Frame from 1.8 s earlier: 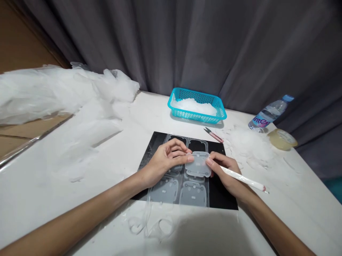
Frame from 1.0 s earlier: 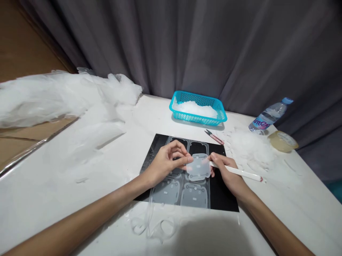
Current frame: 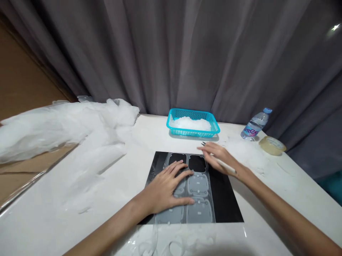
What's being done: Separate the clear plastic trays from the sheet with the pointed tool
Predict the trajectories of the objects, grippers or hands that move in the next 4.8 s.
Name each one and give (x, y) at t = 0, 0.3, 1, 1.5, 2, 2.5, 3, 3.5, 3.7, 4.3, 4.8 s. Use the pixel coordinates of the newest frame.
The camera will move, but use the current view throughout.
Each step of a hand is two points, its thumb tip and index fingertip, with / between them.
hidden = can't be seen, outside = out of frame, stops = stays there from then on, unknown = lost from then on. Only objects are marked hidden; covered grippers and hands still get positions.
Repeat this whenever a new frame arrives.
white pointed craft knife: (223, 164) (218, 184) (199, 198) (205, 200) (197, 199) (203, 199) (222, 152) (212, 157) (211, 156) (198, 173) (201, 174)
clear molded plastic sheet: (186, 195) (186, 190) (184, 196) (186, 197) (186, 198) (185, 194) (182, 189) (179, 191) stops
clear plastic tray: (180, 186) (180, 178) (174, 179) (175, 179) (173, 181) (174, 173) (196, 147) (175, 166) (173, 170) (165, 170) (166, 172)
clear plastic tray: (198, 184) (198, 184) hidden hidden hidden hidden (185, 173) (183, 180) stops
clear plastic tray: (200, 211) (200, 211) (200, 211) (200, 211) (200, 211) (200, 211) (192, 197) (191, 204) stops
left hand: (194, 204)/(194, 173) (194, 194)/(189, 163) (174, 198)/(181, 175) (175, 199)/(182, 176) (175, 199)/(181, 170) (175, 184)/(163, 195) (175, 195)/(159, 197) (176, 183)/(167, 162) (179, 172)/(176, 171) (170, 164)/(166, 166) (176, 167)/(167, 170)
right hand: (204, 151)/(198, 152) (196, 182)/(195, 180) (180, 195)/(180, 193) (181, 191)/(183, 194) (176, 191)/(175, 185) (178, 184)/(177, 181) (202, 144)/(200, 148) (185, 163)/(184, 166) (185, 158)/(178, 156) (177, 166)/(176, 170) (175, 171)/(178, 175)

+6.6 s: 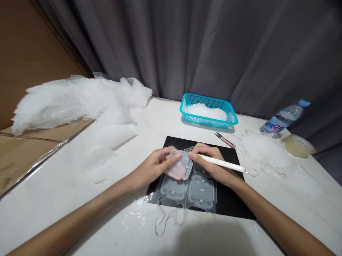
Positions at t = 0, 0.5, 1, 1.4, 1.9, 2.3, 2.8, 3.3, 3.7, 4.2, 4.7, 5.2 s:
white pointed craft knife: (222, 163) (231, 116) (239, 182) (230, 169) (233, 172) (233, 172) (232, 179) (230, 183) (237, 187) (227, 188) (241, 173) (245, 149)
clear molded plastic sheet: (189, 181) (189, 173) (191, 166) (191, 166) (192, 168) (193, 167) (191, 167) (191, 168) (192, 168) (191, 167) (190, 172) (189, 176)
clear plastic tray: (200, 170) (204, 162) (203, 153) (202, 155) (204, 158) (204, 157) (204, 158) (204, 159) (205, 159) (203, 158) (202, 157) (206, 152)
clear plastic tray: (202, 191) (201, 189) (201, 177) (203, 181) (204, 185) (204, 184) (204, 186) stops
left hand: (185, 154)/(182, 160) (197, 199)/(202, 172) (199, 187)/(200, 157) (199, 196)/(202, 177) (198, 183)/(205, 174) (198, 184)/(204, 176) (196, 185)/(206, 176) (196, 185)/(209, 175) (195, 184)/(208, 175) (196, 185)/(208, 175) (198, 186)/(204, 181) (201, 173)/(194, 150)
right hand: (189, 155)/(192, 164) (217, 102)/(217, 114) (212, 174)/(213, 174) (207, 170)/(212, 171) (208, 174)/(211, 176) (209, 170)/(209, 169) (209, 174)/(211, 178) (208, 175)/(210, 179) (212, 176)/(213, 181) (208, 174)/(204, 167) (218, 150)/(211, 152) (216, 148)/(209, 150)

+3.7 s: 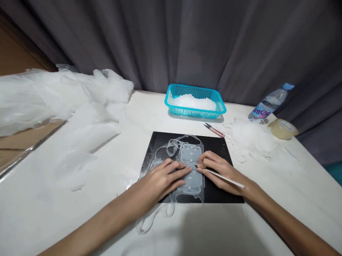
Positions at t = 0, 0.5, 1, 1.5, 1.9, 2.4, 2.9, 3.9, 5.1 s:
white pointed craft knife: (223, 178) (214, 180) (227, 164) (228, 140) (238, 133) (217, 155) (211, 164) (213, 167) (217, 167)
clear molded plastic sheet: (178, 164) (177, 164) (177, 169) (174, 174) (174, 177) (173, 179) (174, 181) (174, 182) (171, 185)
clear plastic tray: (191, 154) (189, 153) (187, 153) (188, 147) (183, 149) (175, 150) (174, 152) (174, 157) (167, 164)
clear plastic tray: (192, 181) (191, 183) (190, 181) (186, 187) stops
left hand: (182, 180)/(196, 170) (184, 181)/(195, 169) (185, 182)/(192, 175) (186, 169)/(179, 146) (190, 143)/(185, 148) (187, 148)/(179, 148) (188, 148)/(177, 153) (188, 152)/(183, 155) (180, 143)/(176, 167)
right hand: (199, 170)/(200, 175) (195, 169)/(191, 162) (203, 143)/(197, 146) (199, 142)/(194, 144) (207, 130)/(199, 129) (191, 146)/(191, 156) (184, 154)/(187, 161) (186, 157)/(188, 162) (196, 147)/(191, 151)

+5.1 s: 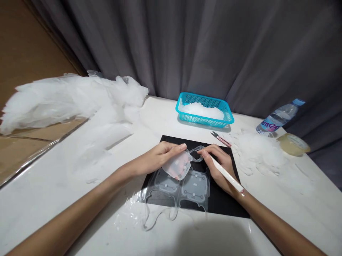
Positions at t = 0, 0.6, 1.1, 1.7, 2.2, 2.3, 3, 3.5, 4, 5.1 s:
white pointed craft knife: (224, 174) (221, 168) (222, 169) (224, 169) (225, 170) (225, 170) (226, 169) (227, 112) (237, 161) (228, 184)
clear molded plastic sheet: (180, 185) (178, 196) (178, 196) (178, 196) (178, 196) (178, 196) (178, 196) (179, 181) (180, 177) (188, 172)
clear plastic tray: (177, 164) (184, 172) (185, 172) (186, 171) (186, 173) (186, 172) (187, 171) (211, 105) hidden hidden
clear plastic tray: (194, 186) (194, 186) (194, 186) (194, 186) (194, 186) (194, 186) (194, 186) (192, 187) (193, 179) (201, 167)
left hand: (190, 147)/(185, 169) (181, 136)/(196, 177) (181, 136)/(196, 179) (180, 135)/(197, 178) (181, 136)/(197, 177) (181, 135)/(197, 177) (181, 137)/(200, 174) (197, 201)/(200, 177) (197, 196)/(201, 174) (194, 179)/(196, 172)
right hand: (204, 152)/(199, 156) (194, 165)/(196, 167) (194, 164)/(197, 168) (194, 162)/(198, 166) (196, 161)/(199, 166) (196, 161)/(199, 167) (197, 160)/(199, 165) (213, 98)/(214, 107) (217, 142)/(211, 140) (205, 187)/(205, 185)

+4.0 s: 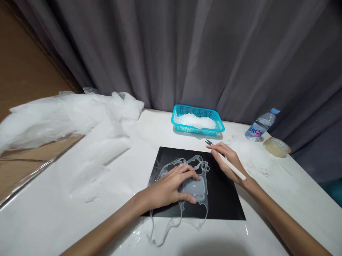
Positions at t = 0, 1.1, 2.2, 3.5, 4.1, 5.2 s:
white pointed craft knife: (232, 167) (226, 190) (224, 198) (231, 214) (225, 208) (240, 164)
clear molded plastic sheet: (182, 186) (187, 181) (186, 174) (186, 174) (185, 173) (193, 178)
clear plastic tray: (194, 188) (201, 176) (196, 175) (197, 174) (195, 173) (208, 159)
left hand: (198, 204)/(200, 182) (194, 188)/(196, 180) (184, 194)/(195, 191) (187, 191)/(193, 191) (196, 181)/(197, 192) (190, 184)/(176, 193)
right hand: (213, 151)/(207, 149) (205, 194)/(205, 193) (202, 191)/(203, 194) (200, 191)/(197, 183) (201, 187)/(196, 180) (217, 157)/(213, 157)

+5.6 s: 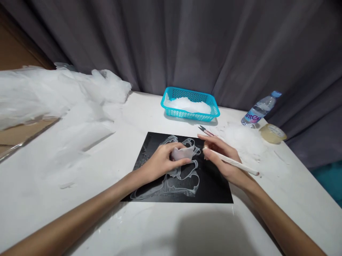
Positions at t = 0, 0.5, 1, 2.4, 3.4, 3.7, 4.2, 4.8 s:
white pointed craft knife: (232, 162) (212, 177) (210, 181) (212, 192) (205, 190) (208, 186) (218, 173) (213, 176)
clear molded plastic sheet: (174, 176) (174, 177) (173, 180) (176, 177) (174, 178) (175, 179) (182, 175) (180, 178)
clear plastic tray: (183, 154) (177, 153) (176, 158) (176, 151) (175, 156) (174, 157) (173, 158) (175, 161)
left hand: (192, 159)/(187, 154) (187, 155)/(180, 157) (187, 158)/(177, 166) (188, 148)/(182, 153) (184, 167)/(181, 162) (183, 169)/(181, 164) (184, 161)/(181, 164) (188, 158)/(183, 167)
right hand: (206, 149)/(198, 138) (192, 160)/(188, 161) (192, 162)/(188, 164) (192, 164)/(191, 166) (187, 167)/(185, 170) (193, 161)/(191, 166) (201, 154)/(196, 149) (188, 162)/(188, 166)

